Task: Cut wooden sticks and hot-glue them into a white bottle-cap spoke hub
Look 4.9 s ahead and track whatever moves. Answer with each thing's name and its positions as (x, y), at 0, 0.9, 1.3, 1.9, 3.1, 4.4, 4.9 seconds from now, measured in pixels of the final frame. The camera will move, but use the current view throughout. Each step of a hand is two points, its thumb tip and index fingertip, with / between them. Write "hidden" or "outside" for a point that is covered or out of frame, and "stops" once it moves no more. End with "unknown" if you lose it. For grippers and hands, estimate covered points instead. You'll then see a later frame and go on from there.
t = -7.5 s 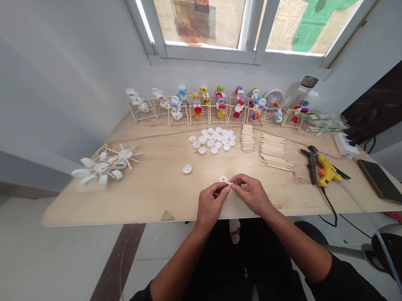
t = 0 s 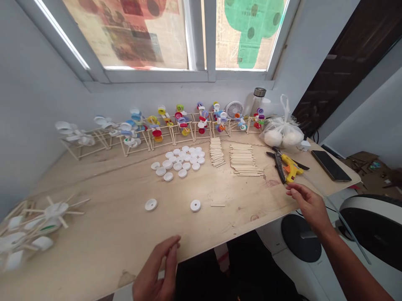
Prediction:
white bottle cap with center hole: (195, 205) (197, 205) (197, 206) (198, 207) (212, 214) stops
long wooden stick: hidden hidden hidden (247, 180) (203, 230) (205, 216) (206, 216)
long wooden stick: hidden hidden hidden (248, 176) (207, 232) (219, 211) (219, 211)
left hand: (172, 252)/(176, 242) (197, 209)/(197, 203) (197, 210)/(198, 203) (197, 211)/(198, 204) (208, 235)/(212, 235) (201, 218)/(206, 216) (200, 219)/(206, 217)
right hand: (291, 190)/(288, 186) (250, 175)/(249, 176) (251, 175)/(250, 176) (252, 178)/(252, 180) (210, 239)/(213, 243) (223, 210)/(220, 211) (224, 209)/(220, 211)

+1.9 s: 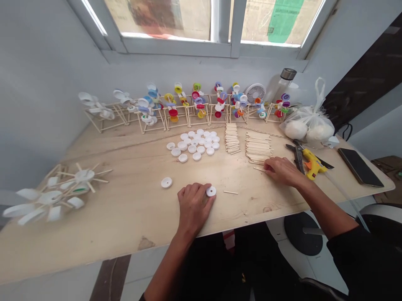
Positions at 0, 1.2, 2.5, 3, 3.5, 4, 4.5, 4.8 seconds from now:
white bottle cap with center hole: (211, 191) (224, 200) stops
long wooden stick: (263, 171) (219, 216) (218, 201) stops
long wooden stick: (264, 168) (223, 219) (232, 200) stops
left hand: (211, 195)/(212, 189) (223, 221)/(227, 220) (215, 202)/(219, 201) (214, 203)/(218, 202) stops
right hand: (268, 170)/(268, 172) (225, 224)/(227, 229) (237, 198)/(233, 199) stops

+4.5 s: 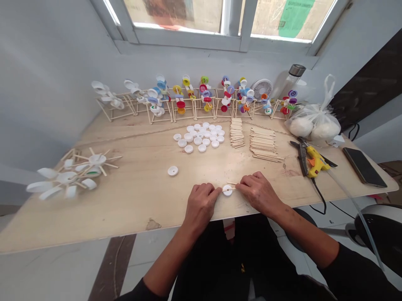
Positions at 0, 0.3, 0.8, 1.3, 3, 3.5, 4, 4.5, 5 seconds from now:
long wooden stick: (222, 190) (222, 191) (218, 187) hidden (204, 189) stops
long wooden stick: (234, 189) (235, 190) (251, 179) stops
yellow hot glue gun: (316, 161) (316, 161) (316, 161) (316, 161) (332, 154) (276, 170) (271, 174) (263, 173) (263, 179)
left hand: (215, 193)/(221, 192) (216, 193)/(221, 193) (214, 190)/(217, 191) (222, 195)/(225, 187) (227, 195)/(230, 186) (268, 217)/(268, 199) (272, 210)/(272, 195) (266, 208)/(267, 197) (267, 211)/(268, 201)
right hand: (243, 185)/(239, 191) (242, 187)/(238, 190) (252, 178)/(249, 181) (257, 177)/(253, 173) (326, 169)/(326, 173) (276, 191)/(277, 192) (269, 197)/(272, 196) (300, 201)/(298, 192) (293, 192)/(287, 184)

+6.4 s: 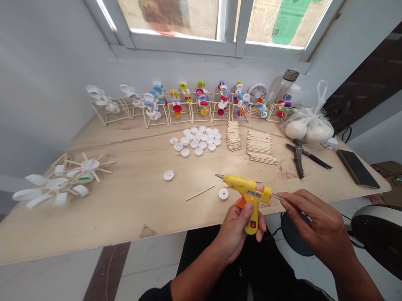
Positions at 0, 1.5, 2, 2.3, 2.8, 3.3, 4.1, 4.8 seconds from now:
yellow hot glue gun: (251, 193) (252, 193) (255, 193) (264, 201) (269, 193) (263, 199) (263, 209) (254, 210)
left hand: (250, 200)/(264, 209) (250, 199)/(264, 205) (255, 202)/(270, 208) (260, 212)/(276, 219) (263, 220)/(249, 197) (268, 231)/(256, 202) (221, 204)/(220, 191) (223, 197)/(224, 190)
right hand: (286, 206)/(277, 198) (284, 203)/(276, 196) (284, 222)/(274, 207) (262, 216)/(249, 207) (264, 204)/(251, 197) (260, 211)/(250, 198) (253, 215)/(250, 216) (244, 216)/(248, 220)

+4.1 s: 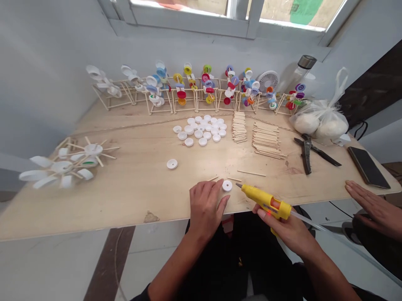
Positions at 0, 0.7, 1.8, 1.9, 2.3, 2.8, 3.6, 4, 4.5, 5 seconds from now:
yellow hot glue gun: (269, 203) (258, 203) (253, 202) (253, 202) (256, 202) (258, 203) (285, 192) (297, 177) (312, 164) (317, 156)
right hand: (258, 209)/(255, 209) (249, 208)/(252, 213) (245, 207)/(252, 216) (245, 208)/(251, 216) (246, 207)/(255, 216) (248, 208)/(254, 215) (268, 195)/(266, 189) (290, 179)/(293, 172) (303, 167)/(307, 166) (317, 163)/(317, 162)

